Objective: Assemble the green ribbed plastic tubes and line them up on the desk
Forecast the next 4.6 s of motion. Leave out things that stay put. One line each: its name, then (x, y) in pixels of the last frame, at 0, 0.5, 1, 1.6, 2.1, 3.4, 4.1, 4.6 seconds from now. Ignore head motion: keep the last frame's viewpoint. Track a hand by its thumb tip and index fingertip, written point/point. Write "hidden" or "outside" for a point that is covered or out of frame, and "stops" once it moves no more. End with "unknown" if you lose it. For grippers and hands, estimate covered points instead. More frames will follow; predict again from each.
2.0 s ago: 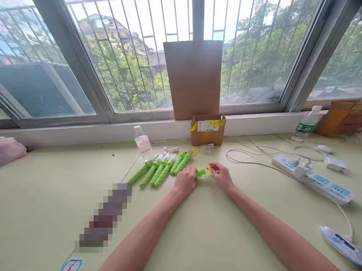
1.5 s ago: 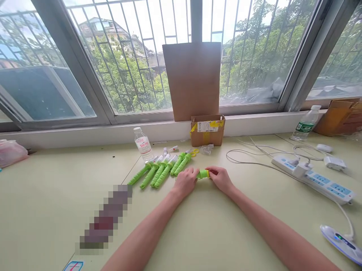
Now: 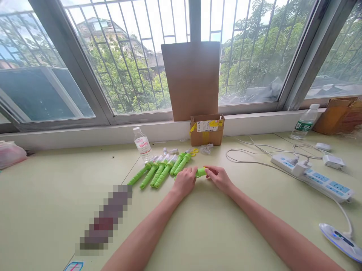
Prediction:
left hand: (192, 177)/(196, 171) (193, 177)/(196, 171) (193, 177)/(196, 171) (193, 176)/(195, 172) (194, 176)/(195, 172) (194, 178)/(196, 173) (201, 176)/(200, 174) (207, 176)/(200, 179)
right hand: (205, 170)/(202, 168) (205, 172)/(203, 168) (205, 170)/(204, 168) (202, 176)/(200, 169) (202, 176)/(205, 169) (201, 177)/(208, 174) (202, 175)/(210, 172) (202, 175)/(209, 171)

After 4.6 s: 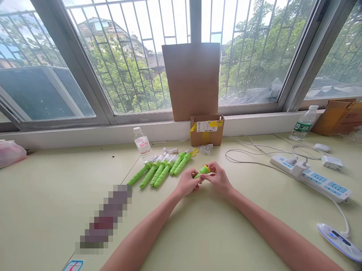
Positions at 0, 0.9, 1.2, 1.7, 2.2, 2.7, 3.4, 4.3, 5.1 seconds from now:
small yellow plastic ring: (208, 169) (215, 165) (215, 163) (213, 163) (212, 162) (212, 163) (211, 167) (211, 165) (210, 169)
left hand: (206, 176)/(200, 179) (198, 176)/(194, 174) (199, 175)/(195, 173) (199, 173)/(194, 179) (197, 170)/(196, 179) (197, 169)/(197, 176) (198, 171)/(195, 176) (198, 169)/(194, 171) (191, 171)/(194, 170)
right hand: (202, 175)/(209, 171) (209, 167)/(217, 167) (208, 167)/(216, 165) (208, 168)/(214, 166) (206, 170)/(213, 165) (207, 169)/(214, 167) (205, 172)/(212, 169) (206, 171)/(213, 170) (204, 173)/(212, 172)

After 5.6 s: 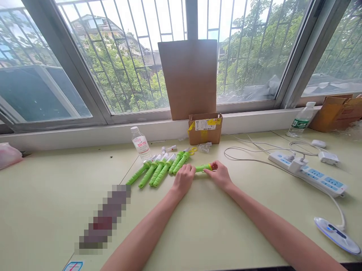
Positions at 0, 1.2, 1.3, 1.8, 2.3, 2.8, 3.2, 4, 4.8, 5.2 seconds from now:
left hand: (191, 172)/(192, 172) (196, 172)/(195, 167) (196, 173)/(195, 168) (193, 172)/(195, 172) (196, 172)/(195, 170) (197, 172)/(197, 167) (197, 172)/(196, 170) (197, 172)/(194, 172) (198, 174)/(195, 173) (195, 171)/(195, 172)

